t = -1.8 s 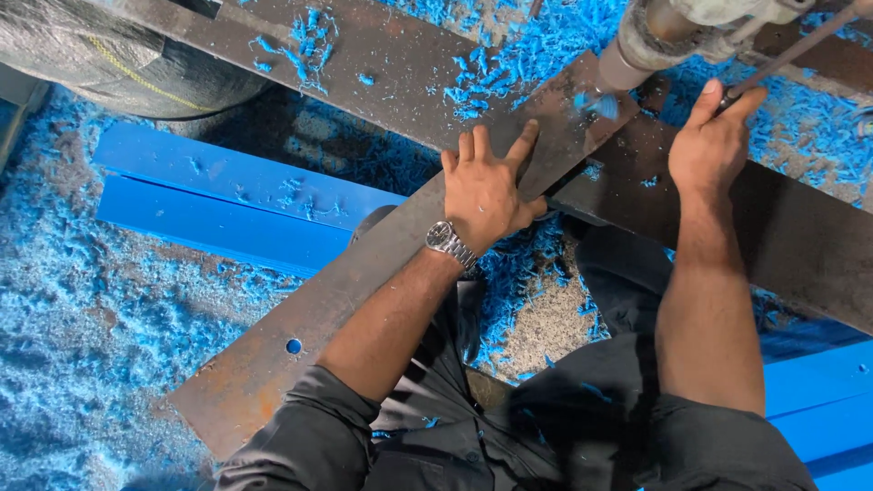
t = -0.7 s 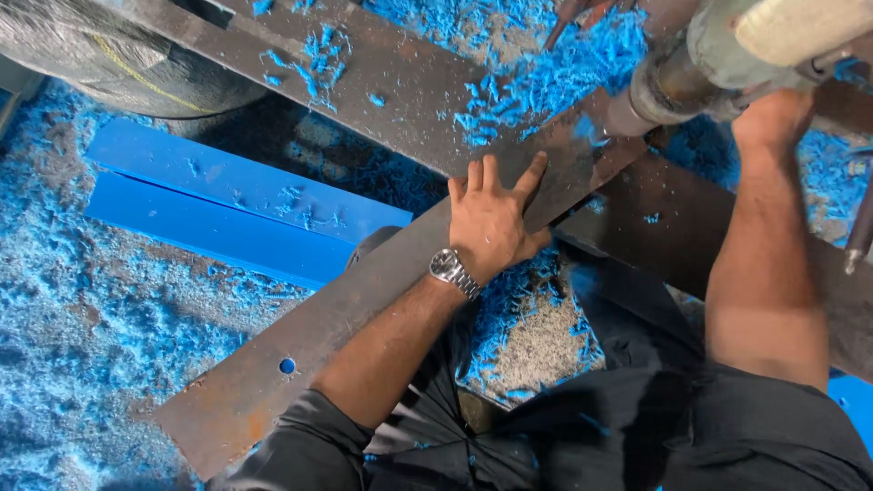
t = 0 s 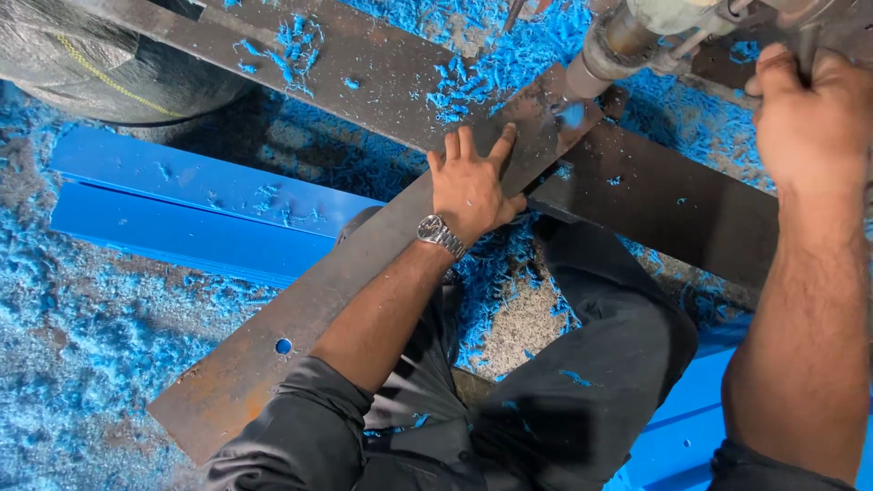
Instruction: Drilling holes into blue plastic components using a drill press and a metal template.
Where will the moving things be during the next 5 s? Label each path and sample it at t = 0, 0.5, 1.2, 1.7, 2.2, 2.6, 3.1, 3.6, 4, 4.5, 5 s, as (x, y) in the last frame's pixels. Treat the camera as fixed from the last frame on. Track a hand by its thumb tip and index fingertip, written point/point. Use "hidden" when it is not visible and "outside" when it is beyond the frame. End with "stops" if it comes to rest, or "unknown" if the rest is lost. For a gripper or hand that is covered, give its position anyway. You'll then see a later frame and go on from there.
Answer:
drill press feed handle: (808, 55) (803, 56) (791, 62) (789, 43) (775, 50) (782, 53) (772, 72) (784, 68) (775, 67) stops
right hand: (771, 48)/(764, 78) (782, 74)/(770, 95) (771, 52)/(751, 93) (764, 55)/(749, 82) (757, 67)/(745, 89) (757, 71)/(744, 93) (757, 75)/(734, 104) (755, 73)/(741, 96) (760, 56)/(738, 89) (746, 67)/(720, 95) (746, 60)/(727, 86)

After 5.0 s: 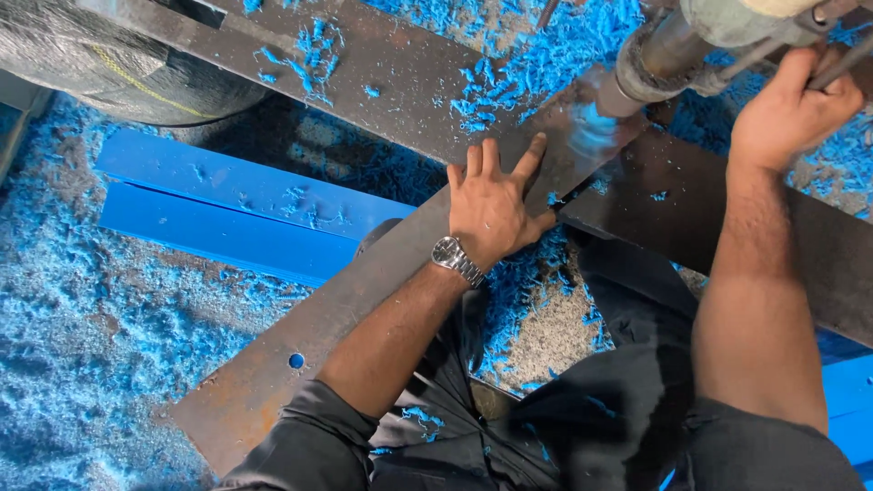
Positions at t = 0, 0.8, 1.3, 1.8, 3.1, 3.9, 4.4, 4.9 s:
rusty metal template stacked on blue plastic strips: (405, 262) (413, 262) (412, 269) (424, 277) (435, 281) (457, 273) (705, 202) (704, 401)
drill press feed handle: (842, 64) outside (802, 78) (722, 44) stops
left hand: (551, 221)/(540, 131) (558, 224)/(549, 134) (559, 237)/(552, 146) (563, 265)/(580, 177) (470, 381)/(474, 365) (324, 257)/(338, 253) (438, 95)/(418, 86) (554, 378)/(519, 313)
right hand: (811, 57)/(786, 86) (838, 191)/(828, 195) unknown

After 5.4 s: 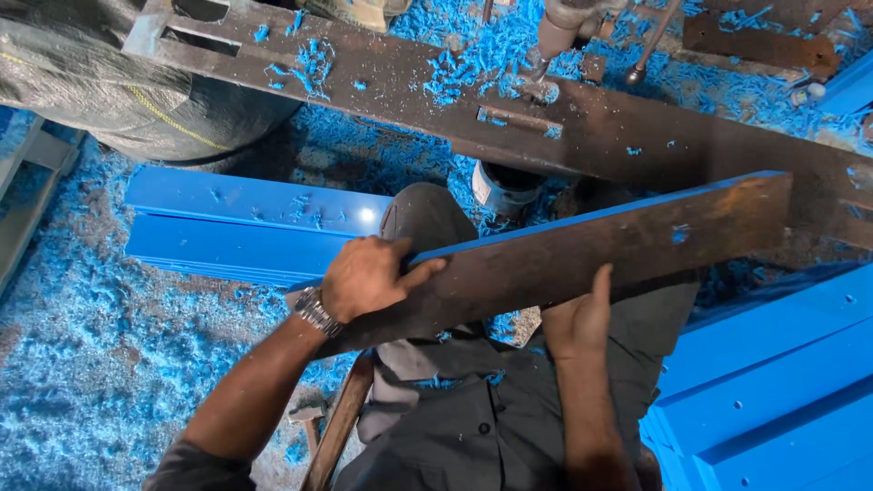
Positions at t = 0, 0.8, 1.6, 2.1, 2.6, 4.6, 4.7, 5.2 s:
rusty metal template stacked on blue plastic strips: (546, 266) (426, 231) (415, 233) (419, 230) (409, 196) (411, 199) (412, 197) (414, 191)
drill press feed handle: (655, 38) (655, 38) (669, 32) outside (606, 77) hidden (767, 62) (759, 75)
left hand: (441, 272)/(402, 267) (356, 249)/(341, 235) (488, 243)/(485, 185) (483, 250)/(495, 178) (464, 222)/(471, 162) (502, 188)/(498, 117) stops
right hand: (609, 271)/(578, 244) (464, 243)/(446, 254) (617, 84)/(635, 66) (693, 85)/(729, 55) unknown

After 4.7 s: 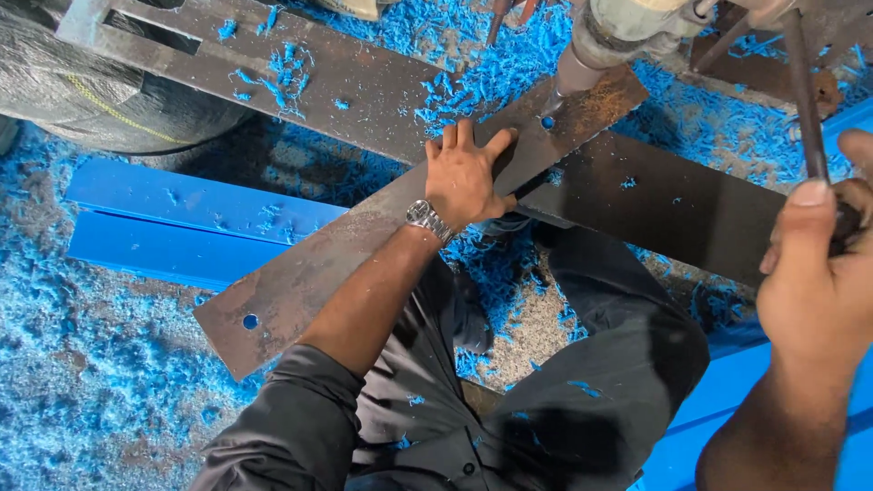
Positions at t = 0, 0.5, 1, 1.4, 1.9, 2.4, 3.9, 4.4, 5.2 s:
drill press feed handle: (805, 95) (797, 109) (783, 115) (742, 119) (730, 117) (729, 105) (709, 95) (720, 85) (732, 60)
right hand: (819, 187)/(823, 176) (792, 196)/(831, 159) (759, 204)/(805, 171) (686, 200)/(700, 187) (657, 187)/(666, 182) (660, 189)/(659, 187) (643, 134)/(675, 135) (648, 111)/(685, 113) (675, 84)/(677, 81)

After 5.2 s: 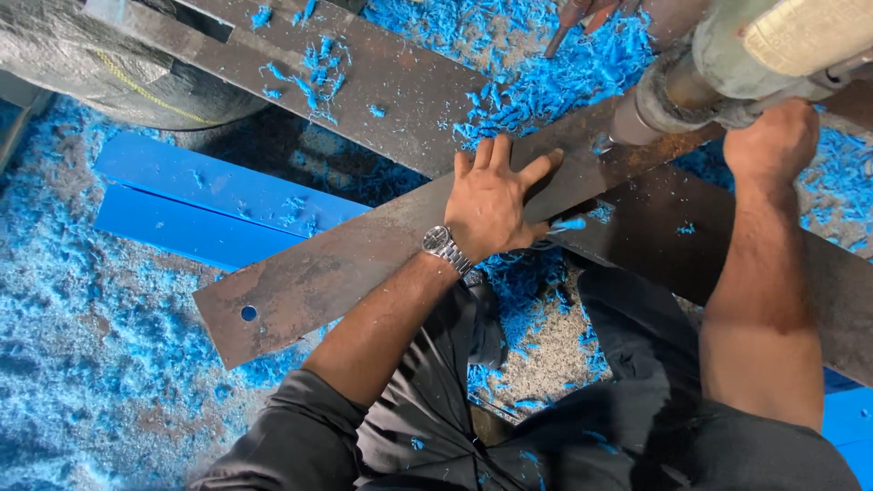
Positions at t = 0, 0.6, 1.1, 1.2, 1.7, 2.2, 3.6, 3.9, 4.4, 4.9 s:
drill press feed handle: (818, 85) (813, 95) outside outside outside outside (858, 124) outside outside outside
left hand: (542, 232)/(559, 149) (542, 230)/(551, 146) (544, 243)/(556, 164) (544, 244)/(560, 163) (538, 242)/(552, 163) (538, 240)/(550, 160) (539, 234)/(559, 154) (540, 240)/(562, 160) (542, 241)/(566, 163) (539, 250)/(563, 178)
right hand: (750, 111)/(753, 107) (806, 47)/(789, 11) outside/(861, 143) (861, 125)/(848, 135) (860, 132)/(827, 169) (838, 144)/(806, 161) (844, 101)/(816, 111) (860, 85)/(826, 114) unknown

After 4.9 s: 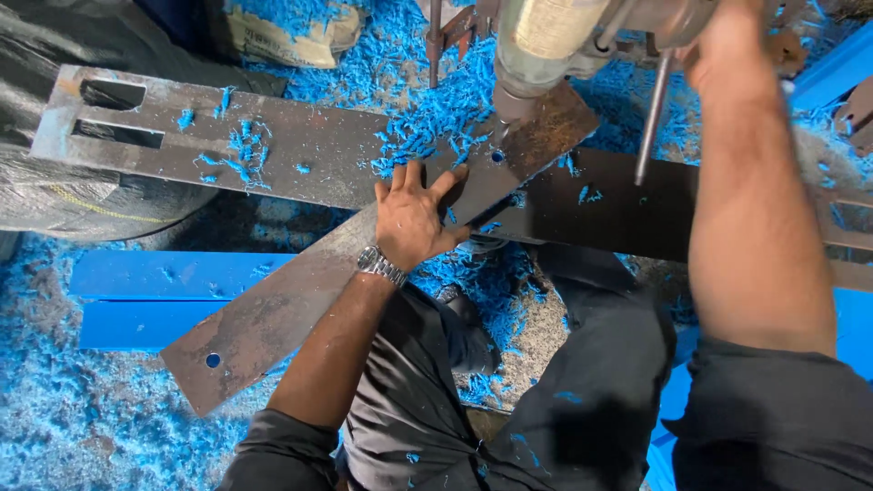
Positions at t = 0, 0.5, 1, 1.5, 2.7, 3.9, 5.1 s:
rusty metal template stacked on blue plastic strips: (375, 248) (372, 279) (436, 360) (411, 381) (441, 388) (432, 369) (471, 378)
left hand: (466, 236)/(462, 168) (455, 302)/(481, 242) (463, 415)/(518, 366) (447, 430)/(484, 379) (305, 450)/(347, 367) (601, 434)/(692, 384) (305, 423)/(337, 333)

